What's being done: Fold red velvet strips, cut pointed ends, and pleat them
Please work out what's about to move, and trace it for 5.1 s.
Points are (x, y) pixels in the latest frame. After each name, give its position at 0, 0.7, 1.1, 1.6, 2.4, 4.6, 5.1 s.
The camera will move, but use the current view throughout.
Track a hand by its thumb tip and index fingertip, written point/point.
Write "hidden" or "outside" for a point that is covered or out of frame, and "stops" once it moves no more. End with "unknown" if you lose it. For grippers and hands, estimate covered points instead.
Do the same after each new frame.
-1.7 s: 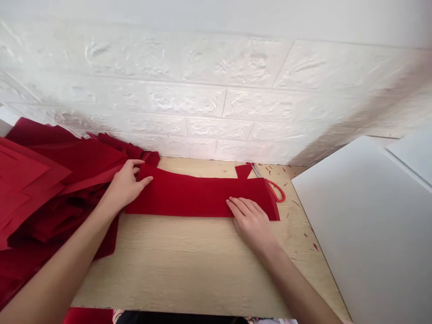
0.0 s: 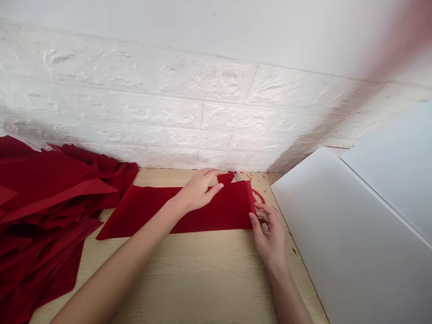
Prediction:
long red velvet strip: (186, 216) (173, 205) (173, 205) (175, 202) (177, 201) (183, 199) (188, 197)
left hand: (221, 185)/(222, 175) (244, 185)/(231, 192) (241, 184)/(230, 192) (233, 173)/(223, 183) (232, 172)/(221, 182) (237, 177)/(234, 185) (238, 177)/(235, 183)
right hand: (251, 212)/(253, 206) (246, 200)/(247, 203) (249, 201)/(246, 207) (247, 205)/(248, 209) (251, 203)/(249, 216) unknown

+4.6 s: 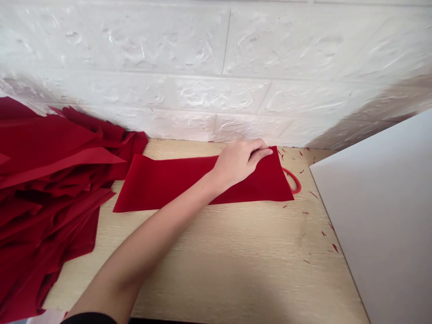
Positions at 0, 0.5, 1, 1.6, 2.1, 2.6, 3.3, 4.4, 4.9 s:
long red velvet strip: (196, 176) (202, 173) (192, 176) (195, 177) (201, 184) (189, 195) (199, 197) (195, 195) (194, 195)
left hand: (271, 150)/(264, 161) (272, 150)/(265, 160) (269, 150)/(264, 159) (271, 157)/(266, 164) (150, 171)/(149, 165) (94, 189)/(90, 183) (183, 204)/(180, 179) (154, 194)/(144, 166) (158, 202)/(143, 167)

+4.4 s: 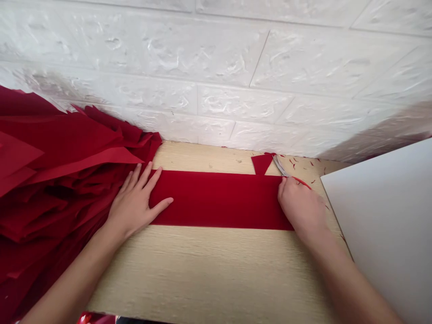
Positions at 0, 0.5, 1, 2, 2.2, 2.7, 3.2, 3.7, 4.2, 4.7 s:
long red velvet strip: (209, 199) (208, 199) (202, 200) (213, 209) (214, 210) (208, 206) stops
left hand: (170, 196)/(159, 167) (173, 203)/(158, 168) (174, 203)/(158, 168) (142, 220)/(163, 213) (141, 217)/(159, 207) (123, 220)/(147, 207) (139, 189)/(136, 199) (136, 192)/(136, 198) (138, 189)/(135, 193) (135, 189)/(133, 196)
right hand: (286, 182)/(287, 190) (285, 183)/(288, 191) (215, 228)/(217, 212) (230, 230)/(230, 233) (231, 235)/(232, 214) (295, 228)/(276, 221) (283, 204)/(279, 204) (284, 201)/(290, 211) (284, 198)/(283, 199) (286, 198)/(284, 200)

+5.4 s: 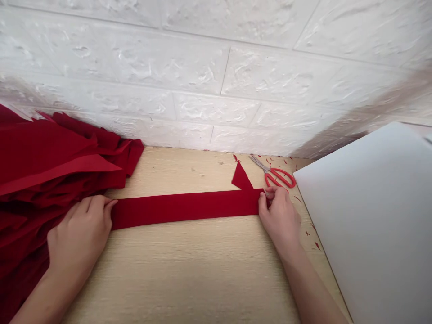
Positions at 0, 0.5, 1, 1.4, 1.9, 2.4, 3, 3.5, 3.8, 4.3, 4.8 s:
long red velvet strip: (189, 206) (189, 207) (191, 207) (182, 207) (185, 206) (179, 204) (165, 205) (172, 212) (179, 212) (176, 206) (191, 207)
dark red velvet triangle: (241, 177) (241, 177) (241, 177) (241, 177) (240, 179) hidden hidden (248, 167) stops
left hand: (112, 201)/(107, 208) (109, 201)/(112, 199) (104, 204)/(115, 201) (240, 241)/(243, 213) (239, 203)/(238, 190) (239, 205)/(237, 198) (229, 187)/(218, 158) (230, 186)/(225, 172) (228, 190)/(221, 180) (221, 181)/(218, 171) (248, 172)/(239, 182)
right hand: (265, 194)/(267, 193) (266, 196)/(264, 195) (268, 199)/(261, 190) (268, 200)/(262, 191) (273, 204)/(265, 193) (282, 202)/(276, 189) (251, 173)/(257, 166) (246, 183)/(251, 182) (258, 178)/(265, 175) (255, 177)/(258, 175) (272, 174)/(259, 178)

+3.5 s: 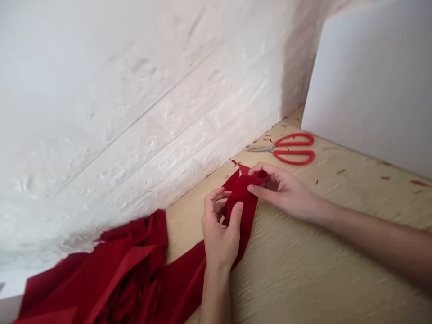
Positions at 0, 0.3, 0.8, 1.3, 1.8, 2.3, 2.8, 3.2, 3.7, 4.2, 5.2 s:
long red velvet strip: (194, 270) (200, 266) (197, 259) (206, 253) (232, 260) (236, 260) (234, 262) (230, 262) (227, 263) (225, 264) (227, 275)
left hand: (236, 200)/(225, 189) (240, 203)/(229, 197) (229, 198)/(222, 191) (242, 175)/(243, 189) (242, 175)/(249, 168) (238, 174)/(243, 176) (243, 174)/(249, 173) (243, 178)/(249, 173) (239, 180)/(241, 178) (234, 176)/(239, 178) (231, 175)/(233, 174)
right hand: (242, 189)/(249, 183) (254, 174)/(258, 166) (252, 173)/(254, 168) (259, 161)/(256, 172) (256, 169)/(250, 175) (254, 174)/(250, 177) (253, 171)/(256, 181) (254, 171)/(254, 180) (253, 173)/(252, 178) (252, 175)/(250, 178) (251, 179)/(244, 177)

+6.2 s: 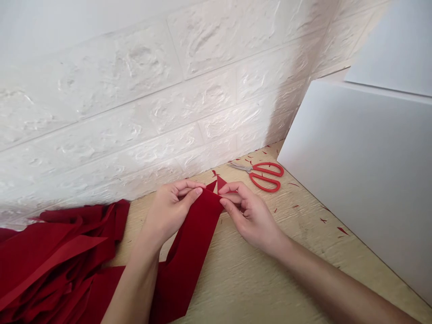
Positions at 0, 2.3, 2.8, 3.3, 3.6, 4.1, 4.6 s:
long red velvet strip: (172, 288) (158, 278) (157, 269) (169, 257) (161, 262) (155, 266) (168, 263)
right hand: (220, 199)/(218, 196) (226, 191)/(231, 201) (229, 191)/(233, 199) (228, 191)/(235, 198) (229, 191)/(236, 199) (228, 189)/(237, 198) (233, 195)/(243, 205)

